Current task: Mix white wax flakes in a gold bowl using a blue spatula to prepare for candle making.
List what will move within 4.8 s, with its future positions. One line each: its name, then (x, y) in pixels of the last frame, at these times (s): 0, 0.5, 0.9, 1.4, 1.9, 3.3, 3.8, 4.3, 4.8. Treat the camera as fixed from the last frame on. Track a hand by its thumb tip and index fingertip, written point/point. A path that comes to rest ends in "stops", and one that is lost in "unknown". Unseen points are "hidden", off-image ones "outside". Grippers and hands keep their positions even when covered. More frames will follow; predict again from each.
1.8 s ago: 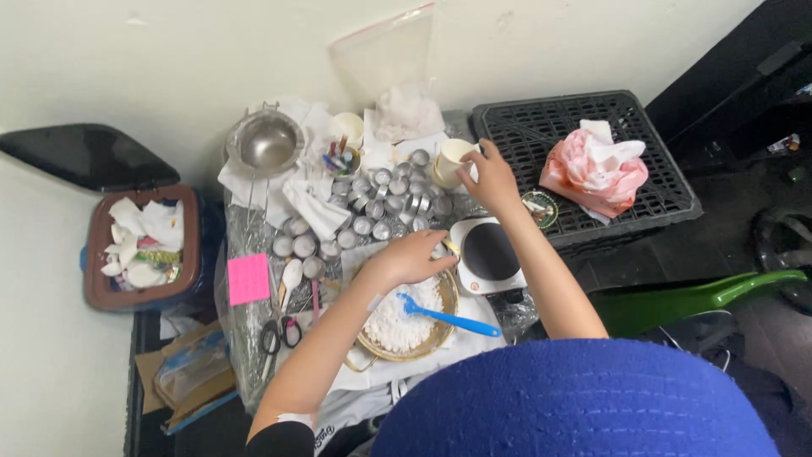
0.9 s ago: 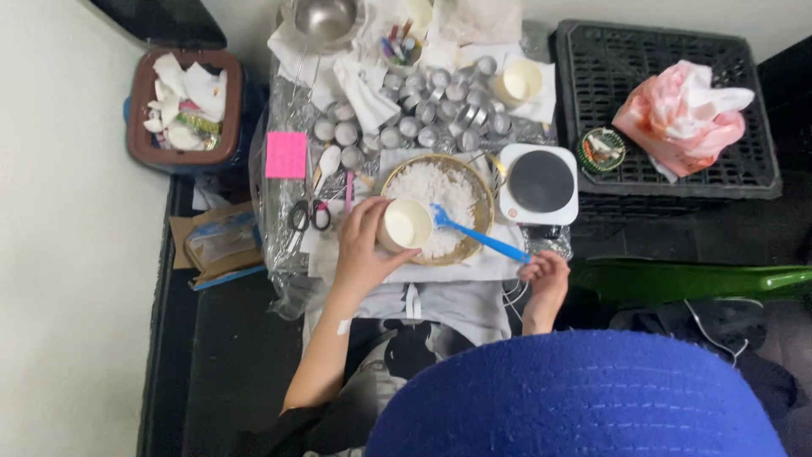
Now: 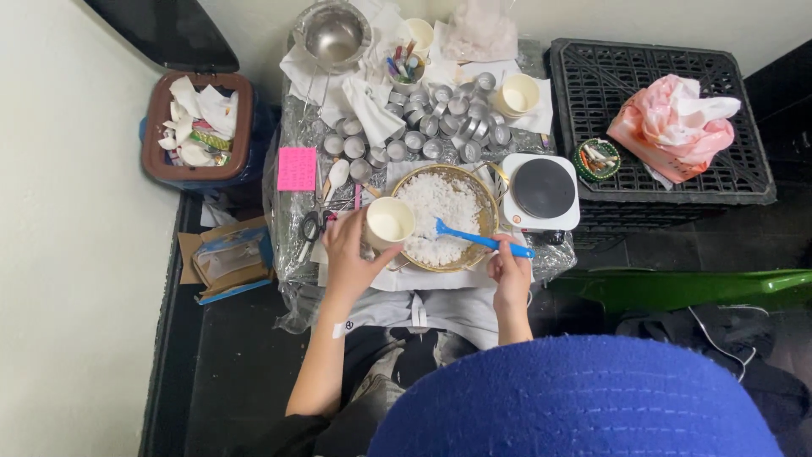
blue spatula: (482, 240) (506, 239) (516, 227) (483, 245) (519, 230) (505, 229) (503, 245) (526, 236) (473, 243)
paper cup: (388, 223) (426, 222) (422, 221) (415, 224) (414, 222) (407, 219) (436, 220) (419, 223) (395, 217)
left hand: (402, 250)/(367, 207) (437, 245)/(411, 202) (433, 244)/(405, 203) (418, 244)/(398, 202) (424, 246)/(398, 201) (419, 242)/(384, 206) (445, 245)/(417, 202) (434, 246)/(399, 205) (416, 238)/(380, 206)
right hand: (505, 241)/(495, 238) (526, 254)/(522, 244) (537, 246)/(536, 238) (500, 244)/(493, 245) (555, 241)/(546, 235) (524, 237)/(519, 229) (515, 270)/(518, 262) (547, 253)/(545, 244) (482, 247)/(478, 241)

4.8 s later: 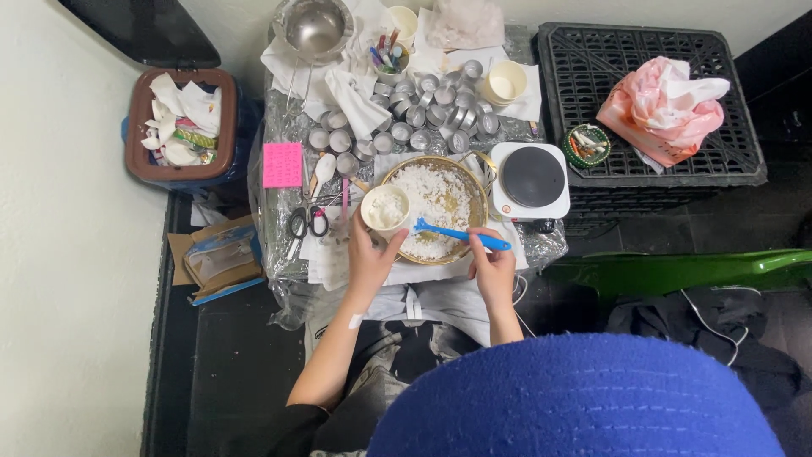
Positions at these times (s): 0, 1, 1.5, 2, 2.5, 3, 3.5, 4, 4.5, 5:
blue spatula: (462, 235) (469, 238) (473, 224) (521, 225) (481, 231) (505, 212) (481, 233) (471, 239) (509, 221) (481, 209)
paper cup: (384, 211) (405, 220) (400, 214) (405, 218) (408, 219) (399, 217) (393, 214) (408, 218) (398, 219) (397, 220)
left hand: (406, 231)/(368, 200) (418, 242)/(384, 205) (414, 235)/(378, 200) (415, 241)/(382, 202) (419, 242)/(386, 203) (416, 236)/(379, 202) (411, 235)/(373, 202) (418, 241)/(387, 203) stops
right hand: (473, 237)/(470, 231) (491, 263)/(491, 253) (486, 231)/(486, 225) (540, 235)/(535, 226) (496, 261)/(496, 250) (519, 198)/(516, 203) (499, 238)/(494, 232) (486, 262)/(490, 254) (525, 236)/(527, 226) (496, 214)/(491, 208)

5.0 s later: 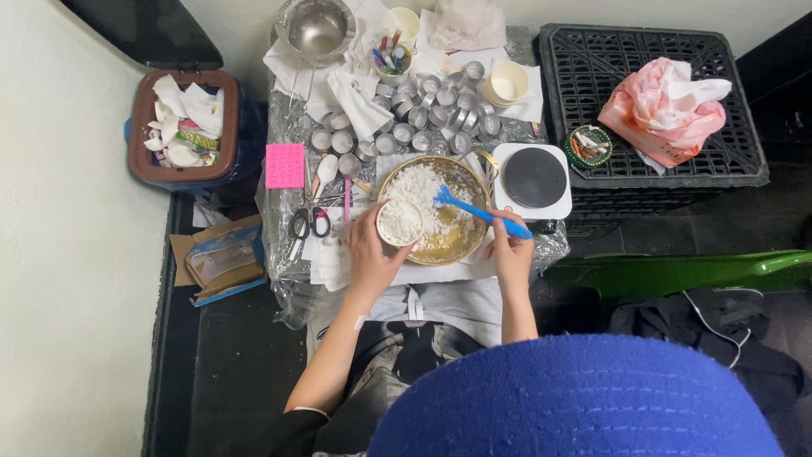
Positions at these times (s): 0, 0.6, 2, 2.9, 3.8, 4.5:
blue spatula: (482, 215) (483, 243) (459, 206) (494, 199) (488, 243) (472, 227)
paper cup: (398, 225) (421, 222) (399, 224) (388, 229) (382, 216) (368, 206)
left hand: (414, 243)/(383, 205) (427, 247)/(401, 204) (416, 244)/(377, 210) (409, 246)/(376, 213) (400, 235)/(369, 203) (387, 229)/(357, 192)
right hand: (497, 219)/(492, 213) (500, 268)/(503, 259) (470, 223)/(468, 209) (512, 196)/(510, 195) (507, 240)/(504, 239) (489, 226)/(487, 222)

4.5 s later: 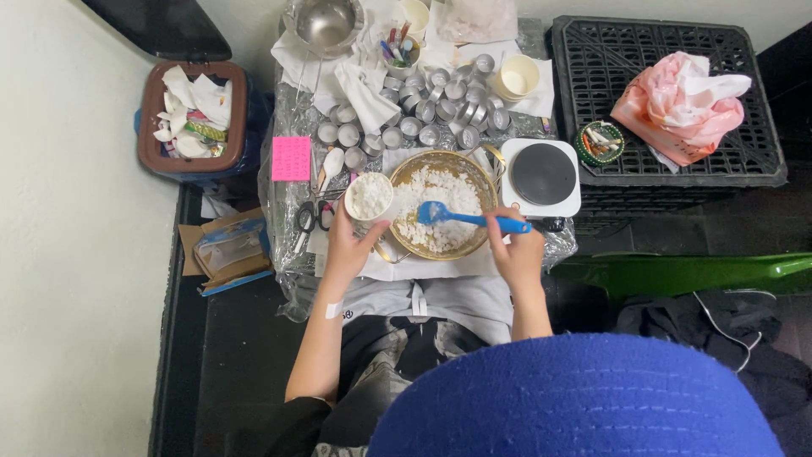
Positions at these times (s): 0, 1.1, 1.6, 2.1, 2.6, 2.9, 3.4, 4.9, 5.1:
blue spatula: (473, 220) (493, 230) (506, 228) (528, 224) (503, 228) (472, 240) (501, 236) (513, 247) (523, 237)
paper cup: (369, 199) (402, 219) (413, 214) (422, 210) (433, 206) stops
left hand: (388, 222)/(359, 185) (414, 243)/(381, 202) (431, 234)/(395, 195) (431, 235)/(405, 188) (443, 229)/(417, 186) (445, 229)/(420, 186) (443, 226)/(418, 181) (443, 225)/(417, 189) (444, 226)/(413, 192)
right hand: (491, 218)/(489, 215) (509, 229)/(505, 228) (530, 232)/(521, 228) (560, 234)/(548, 229) (517, 250)/(518, 242) (482, 269)/(483, 259) (514, 265)/(513, 257) (536, 267)/(539, 257) (544, 257)/(547, 246)

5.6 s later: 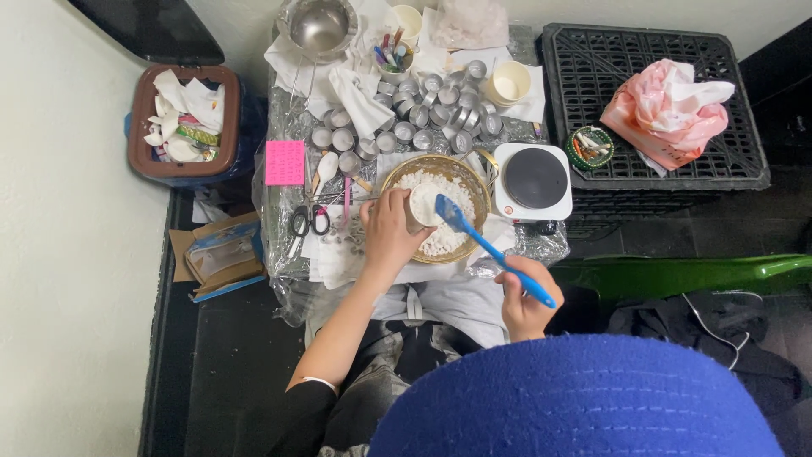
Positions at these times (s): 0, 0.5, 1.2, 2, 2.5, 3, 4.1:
blue spatula: (491, 250) (512, 242) (487, 241) (513, 225) (487, 238) (484, 242) (474, 245)
paper cup: (425, 208) (421, 204) (402, 201) (416, 222) (415, 220) (424, 222) (422, 226)
left hand: (435, 231)/(408, 193) (433, 227)/(404, 189) (418, 221)/(386, 186) (428, 242)/(398, 201) (425, 240)/(396, 199) (430, 245)/(405, 204) (426, 249)/(411, 204)
right hand: (496, 271)/(502, 263) (525, 247)/(525, 242) (510, 247)/(499, 241) (529, 244)/(532, 233) (505, 246)/(498, 238) (508, 266)/(510, 252) (490, 271)/(489, 262)

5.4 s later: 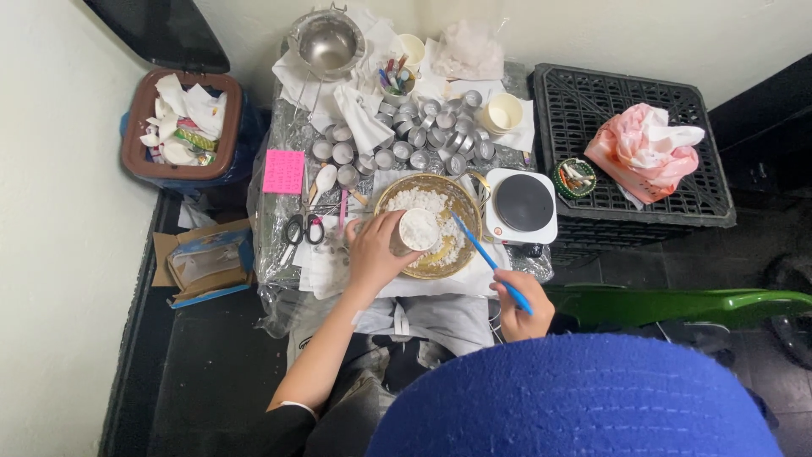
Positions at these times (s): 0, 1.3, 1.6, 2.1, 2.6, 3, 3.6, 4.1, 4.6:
blue spatula: (488, 260) (498, 273) (502, 261) (491, 240) (476, 218) (495, 225) (496, 233) (490, 224) (510, 232)
right hand: (499, 281)/(502, 273) (511, 290)/(512, 283) (512, 280)/(514, 272) (492, 256)/(496, 248) (478, 234)/(482, 226) (498, 243)/(501, 233) (497, 246)/(501, 238) (490, 224)/(497, 222) (531, 223)/(523, 226)

